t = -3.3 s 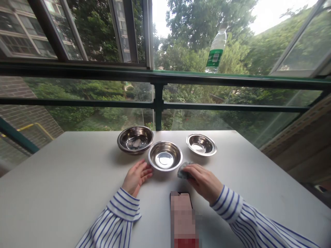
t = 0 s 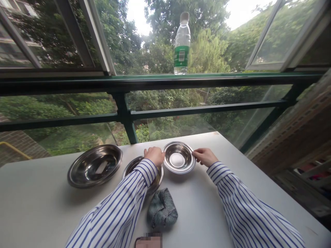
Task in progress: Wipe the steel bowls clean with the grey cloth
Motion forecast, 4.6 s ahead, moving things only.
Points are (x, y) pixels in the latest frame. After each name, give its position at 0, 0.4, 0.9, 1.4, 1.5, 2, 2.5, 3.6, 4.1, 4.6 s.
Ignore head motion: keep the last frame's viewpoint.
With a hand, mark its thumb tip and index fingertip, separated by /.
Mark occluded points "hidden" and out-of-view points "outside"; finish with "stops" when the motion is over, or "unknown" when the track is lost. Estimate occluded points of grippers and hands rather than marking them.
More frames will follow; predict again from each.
small steel bowl: (178, 157) (177, 151) (157, 155) (146, 168) (146, 169) (147, 172) (147, 174) (165, 162) (175, 159) (183, 157)
medium steel bowl: (143, 175) (143, 175) (143, 175) (143, 175) (143, 175) (143, 175) (147, 182) hidden hidden hidden
left hand: (165, 152)/(162, 149) (163, 147)/(162, 152) (140, 152)/(142, 158) (130, 167)/(132, 166) (130, 169)/(132, 168) (132, 174)/(134, 174) (133, 177)/(135, 179) (150, 160)/(151, 158) unknown
right hand: (191, 150)/(192, 150) (191, 147)/(190, 150) (176, 149)/(175, 154) (165, 157)/(166, 162) (163, 159)/(165, 161) (163, 162)/(165, 161) (166, 162)/(166, 164) (179, 153)/(179, 153) unknown

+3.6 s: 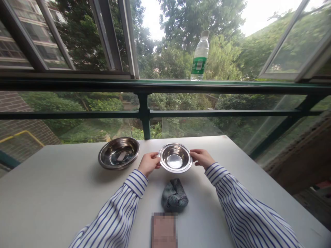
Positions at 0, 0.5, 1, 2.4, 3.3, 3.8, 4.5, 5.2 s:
small steel bowl: (175, 158) (184, 156) (192, 155) (194, 153) stops
large steel bowl with pale sticker: (119, 152) (119, 152) (119, 152) (119, 152) (119, 152) (124, 155) (125, 156) (123, 151)

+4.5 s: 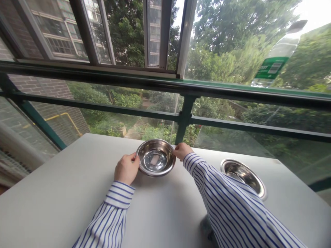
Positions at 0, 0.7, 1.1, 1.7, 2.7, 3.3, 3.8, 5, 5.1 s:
large steel bowl with pale sticker: (156, 157) (154, 152) (159, 147) (192, 170) (196, 183) (196, 182) (217, 187) stops
grey cloth: (207, 229) (207, 229) (207, 229) (207, 229) (207, 229) (210, 225) (222, 230) (209, 215) (208, 216)
left hand: (138, 157)/(137, 154) (134, 151)/(133, 147) (138, 148)/(135, 142) (171, 168)/(163, 156) (176, 180)/(168, 168) (175, 181)/(166, 168) (223, 243)/(210, 201) (200, 199)/(190, 180) (201, 200)/(193, 182)
right hand: (172, 152)/(174, 151) (170, 148)/(172, 148) (176, 144)/(176, 144) (209, 167)/(209, 166) (213, 179)/(208, 178) (212, 212)/(208, 207) (220, 208)/(214, 201) (212, 213)/(211, 201) (213, 201)/(209, 189)

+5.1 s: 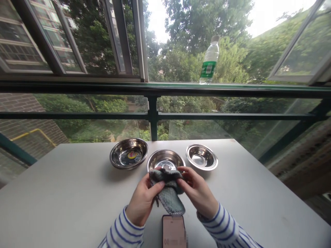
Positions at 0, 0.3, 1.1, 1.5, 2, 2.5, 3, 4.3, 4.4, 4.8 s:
large steel bowl with pale sticker: (166, 163) (166, 163) (166, 163) (166, 163) (163, 169) (166, 170) (167, 170) (166, 168) (165, 169) (165, 173)
grey cloth: (167, 189) (172, 201) (168, 188) (170, 179) (182, 169) (177, 163) (173, 180) (166, 179) (164, 178) (170, 183)
left hand: (166, 180)/(163, 169) (165, 181)/(165, 176) (160, 180)/(161, 172) (165, 167)/(164, 161) (157, 170)/(155, 173) (157, 175)/(158, 174) (156, 178)/(152, 169) (153, 174)/(154, 184) stops
right hand: (177, 180)/(176, 172) (184, 169)/(180, 163) (184, 174)/(180, 165) (174, 174)/(172, 173) (192, 159)/(186, 157) (182, 175)/(179, 160) (166, 206)/(164, 185) (161, 195)/(158, 181) (158, 193)/(156, 179) (168, 197)/(164, 183)

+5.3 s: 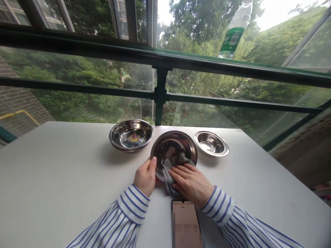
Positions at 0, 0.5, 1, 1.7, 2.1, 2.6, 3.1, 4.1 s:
grey cloth: (175, 169) (174, 169) (168, 168) (170, 169) (163, 167) (171, 168) (165, 165) (164, 167)
left hand: (157, 159)/(159, 169) (155, 159)/(157, 170) (156, 160)/(157, 170) (154, 158)/(156, 168) (153, 158)/(153, 169) (160, 159)/(159, 154) (158, 162)/(160, 164) (156, 160)/(157, 169)
right hand: (171, 185)/(165, 172) (169, 184)/(164, 172) (166, 184)/(161, 170) (168, 183)/(163, 170) (161, 183)/(156, 168) (170, 181)/(164, 169) (162, 181)/(157, 166) (163, 180)/(158, 165)

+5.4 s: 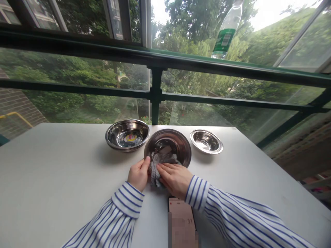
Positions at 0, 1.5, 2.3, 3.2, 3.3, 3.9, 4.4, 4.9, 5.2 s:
grey cloth: (162, 165) (164, 166) (161, 167) (167, 169) (169, 169) (170, 168) (169, 168) (169, 169) (156, 164)
left hand: (152, 157)/(152, 169) (155, 156)/(159, 155) (152, 155)/(153, 166) (148, 156)/(149, 169) (149, 155)/(149, 169) (149, 153)/(149, 166) (148, 153)/(150, 167) (148, 153)/(149, 166) (148, 154)/(150, 164)
right hand: (160, 179)/(155, 167) (164, 176)/(159, 165) (158, 178)/(155, 165) (166, 180)/(160, 168) (169, 180)/(163, 169) (167, 180)/(162, 169) (166, 181)/(161, 169) (167, 181)/(161, 169) (148, 175)/(147, 161)

